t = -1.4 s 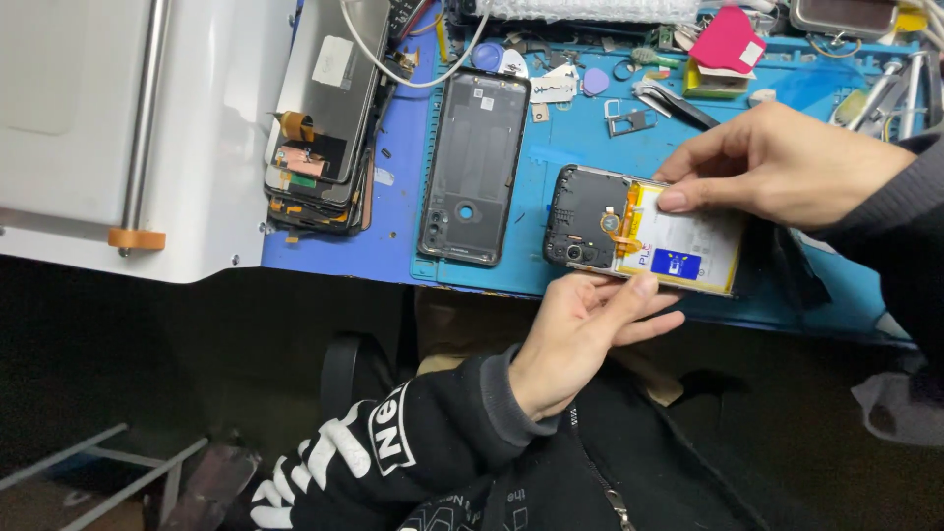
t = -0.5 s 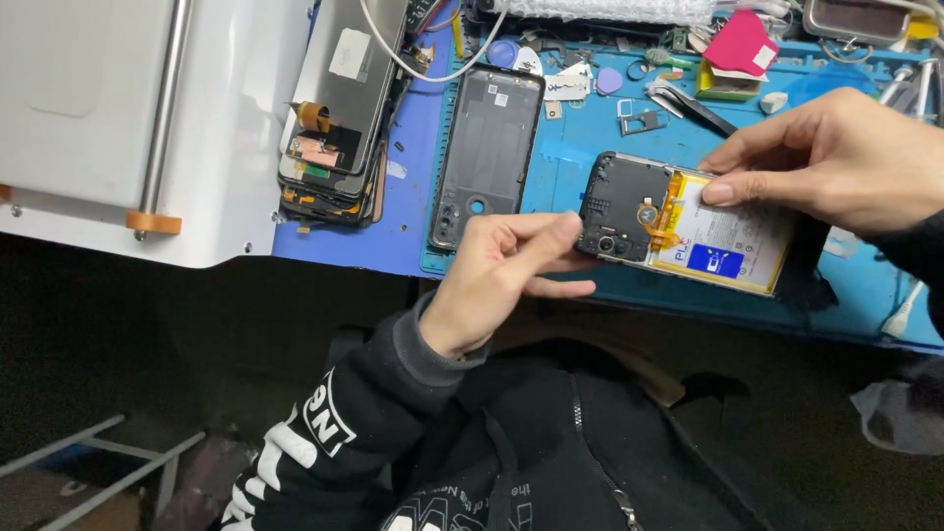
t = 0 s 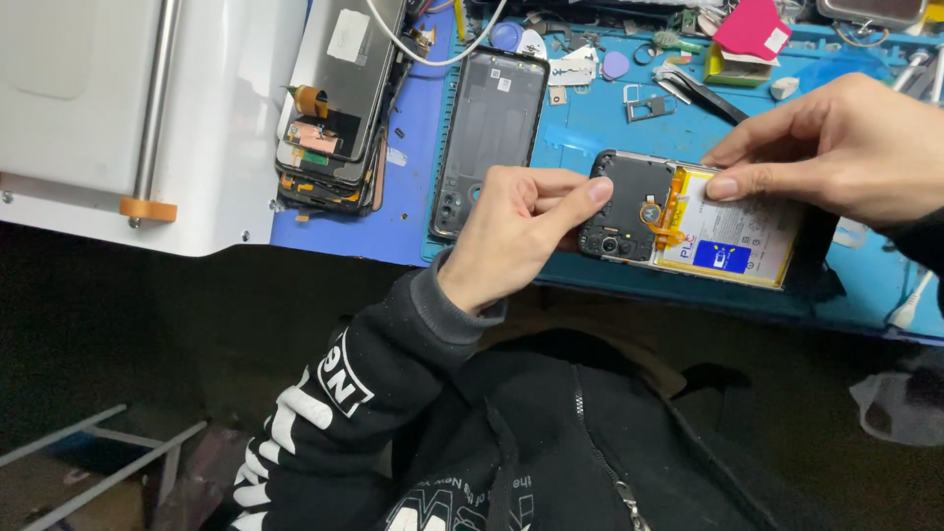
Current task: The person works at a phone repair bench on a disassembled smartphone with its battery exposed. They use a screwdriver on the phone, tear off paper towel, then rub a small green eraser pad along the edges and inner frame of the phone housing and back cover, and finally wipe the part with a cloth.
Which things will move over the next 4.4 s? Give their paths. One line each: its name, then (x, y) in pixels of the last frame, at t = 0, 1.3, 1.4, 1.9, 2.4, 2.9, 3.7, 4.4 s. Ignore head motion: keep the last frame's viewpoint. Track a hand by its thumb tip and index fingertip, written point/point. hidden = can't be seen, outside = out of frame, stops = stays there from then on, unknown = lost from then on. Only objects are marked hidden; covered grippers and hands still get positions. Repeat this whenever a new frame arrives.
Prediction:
opened smartphone with exposed battery: (705, 221) (680, 200) (681, 200) (671, 203) stops
green and white toothbrush: hidden hidden hidden (809, 182) (809, 182) hidden hidden (803, 221)
dark metal screwdriver: hidden hidden hidden (838, 232) (849, 239) (824, 247) stops
left hand: (601, 192)/(617, 198) (680, 331)/(709, 286) (678, 332)/(708, 284) (684, 299)/(703, 244) (686, 267)/(730, 176) (695, 274)/(739, 189) (685, 245)/(722, 176) (439, 187)/(422, 151)
right hand: (716, 197)/(708, 177) (692, 166)/(701, 142) (691, 168)/(696, 141) (899, 83)/(907, 58) (804, 246)/(862, 218) (819, 201)/(794, 147) (841, 191)/(866, 162) (802, 229)/(807, 206)

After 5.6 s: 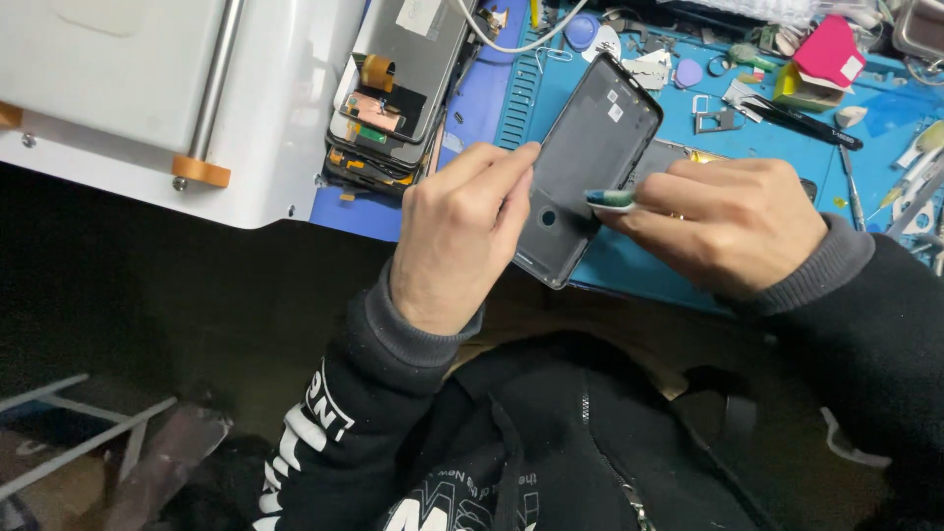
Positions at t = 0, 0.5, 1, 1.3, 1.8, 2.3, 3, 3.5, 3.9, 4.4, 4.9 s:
black phone back cover: (586, 170) (547, 150) (538, 148) (534, 147) (504, 153) (656, 211) (713, 263) (670, 233) (645, 208) (624, 188) (626, 185)
green and white toothbrush: (612, 199) (581, 122) (572, 118) (561, 111) (637, 25) (821, 93) outside (841, 236) outside hidden hidden
left hand: (525, 175)/(533, 145) (501, 176)/(505, 141) (490, 178)/(489, 142) (486, 177)/(487, 143) (444, 174)/(442, 142) (608, 196)/(627, 160) (776, 179)/(842, 236) (705, 139)/(782, 200) (670, 93)/(755, 170) (642, 52)/(732, 122) (642, 56)/(731, 127)
right hand: (640, 225)/(615, 206) (581, 192)/(579, 171) (566, 176)/(575, 162) (562, 168)/(583, 154) (615, 94)/(635, 81) (775, 168)/(772, 119) (904, 207)/(892, 162) (847, 272)/(868, 234) outside outside unknown

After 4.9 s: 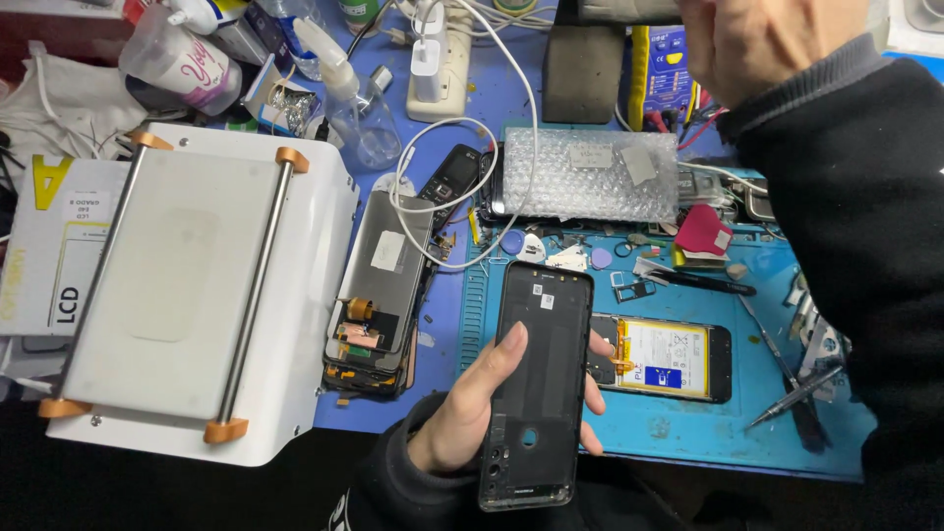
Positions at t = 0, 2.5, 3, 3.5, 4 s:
black phone back cover: (538, 385) (532, 390) (535, 395) (558, 407) (637, 466)
green and white toothbrush: hidden hidden (631, 18) (704, 292) (712, 479)
left hand: (510, 320)/(597, 345) (496, 324)/(590, 346) (498, 327)/(590, 347) (503, 332)/(619, 360) (611, 408)/(687, 435)

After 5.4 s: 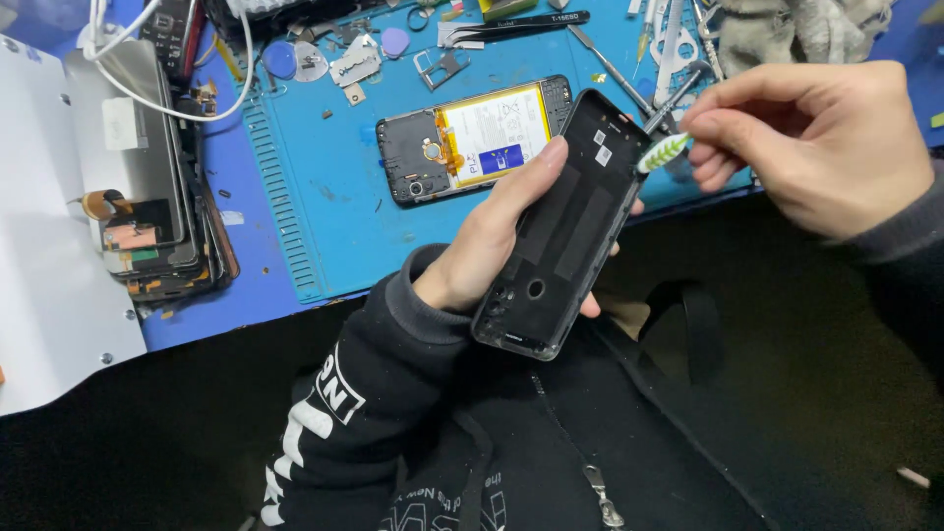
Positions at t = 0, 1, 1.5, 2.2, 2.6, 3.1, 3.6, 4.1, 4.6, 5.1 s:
black phone back cover: (563, 226) (544, 228) (551, 228) (546, 229) (555, 229) (553, 222) (548, 220) (554, 228) (548, 233) (548, 225)
green and white toothbrush: (665, 152) (571, 278) (629, 184) (646, 150) (608, 227) (631, 173) (645, 141) (636, 166) (607, 220) (586, 262)
left hand: (552, 150)/(629, 195) (522, 150)/(594, 179) (544, 166)/(601, 173) (536, 154)/(602, 180) (540, 152)/(605, 171) (539, 153)/(603, 165) (535, 144)/(610, 168) (531, 145)/(604, 150) (518, 144)/(592, 151) (527, 140)/(597, 157)
right hand: (710, 109)/(691, 109) (601, 260)/(585, 252) (665, 156)/(647, 162) (694, 115)/(672, 117) (645, 195)/(627, 198) (675, 140)/(658, 146) (690, 104)/(677, 108) (678, 133)/(666, 135) (640, 192)/(626, 186) (611, 243)/(605, 232)

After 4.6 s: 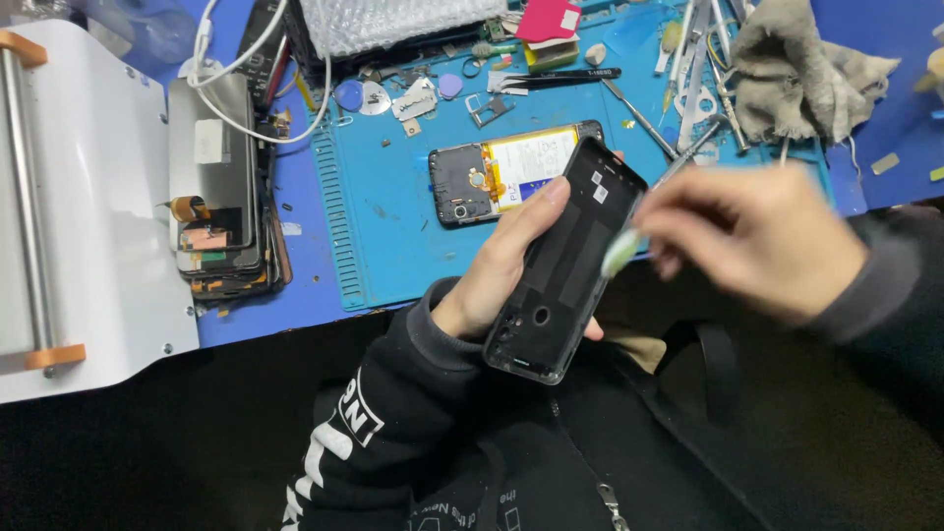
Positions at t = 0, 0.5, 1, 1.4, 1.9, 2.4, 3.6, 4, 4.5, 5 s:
black phone back cover: (566, 261) (567, 253) (554, 252) (543, 249) (525, 248) (535, 255) (462, 190) (478, 177) (482, 179) (492, 185)
green and white toothbrush: (621, 252) (601, 291) (601, 251) (578, 283) (564, 276) (577, 270) (599, 267) (580, 268) (602, 216) (655, 165)
left hand: (543, 179)/(609, 189) (551, 176)/(614, 194) (539, 173)/(602, 202) (524, 172)/(586, 198) (499, 171)/(573, 198) (512, 181)/(580, 209) (514, 230)/(500, 106) (439, 184)/(521, 122) (447, 195)/(530, 117) (456, 181)/(543, 129)
right hand: (652, 227)/(639, 221) (625, 273)/(619, 264) (636, 226)/(626, 219) (611, 269)/(596, 255) (591, 252)/(582, 248) (610, 247)/(597, 239) (620, 260)/(610, 259) (614, 250)/(604, 244) (643, 204)/(632, 197) (694, 144)/(689, 144)

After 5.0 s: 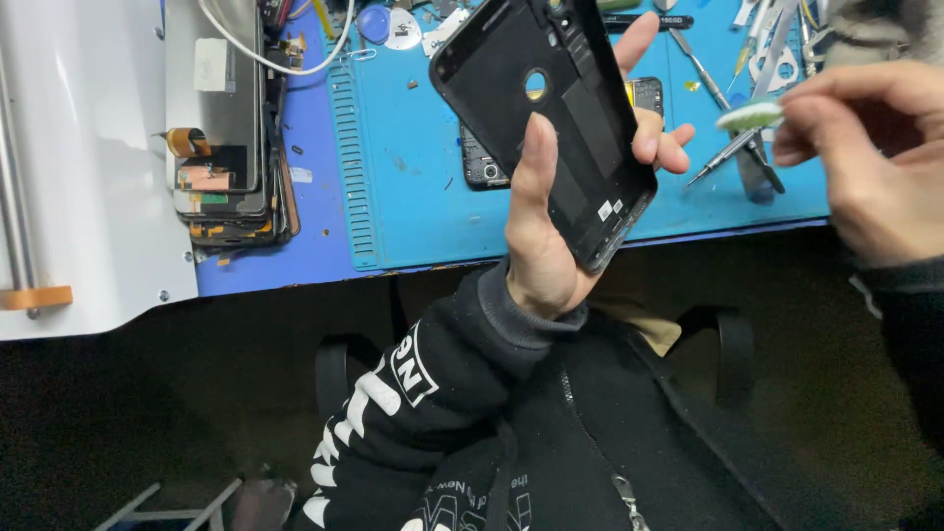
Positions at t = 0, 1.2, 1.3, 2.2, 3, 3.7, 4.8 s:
black phone back cover: (558, 130) (533, 127) (523, 131) (518, 124) (511, 120) (515, 117) (597, 150)
green and white toothbrush: (749, 118) (593, 270) (650, 183) (625, 213) (687, 166) (665, 179) (624, 271)
left hand: (519, 122)/(625, 62) (487, 125)/(596, 65) (491, 130)/(594, 73) (481, 113)/(586, 43) (463, 113)/(596, 35) (472, 106)/(591, 43) (600, 115)/(638, 151)
right hand: (809, 95)/(800, 94) (625, 245)/(614, 242) (692, 154)/(677, 156) (667, 190)/(654, 187) (730, 153)/(723, 146) (703, 153)/(690, 151) (682, 240)/(664, 231)

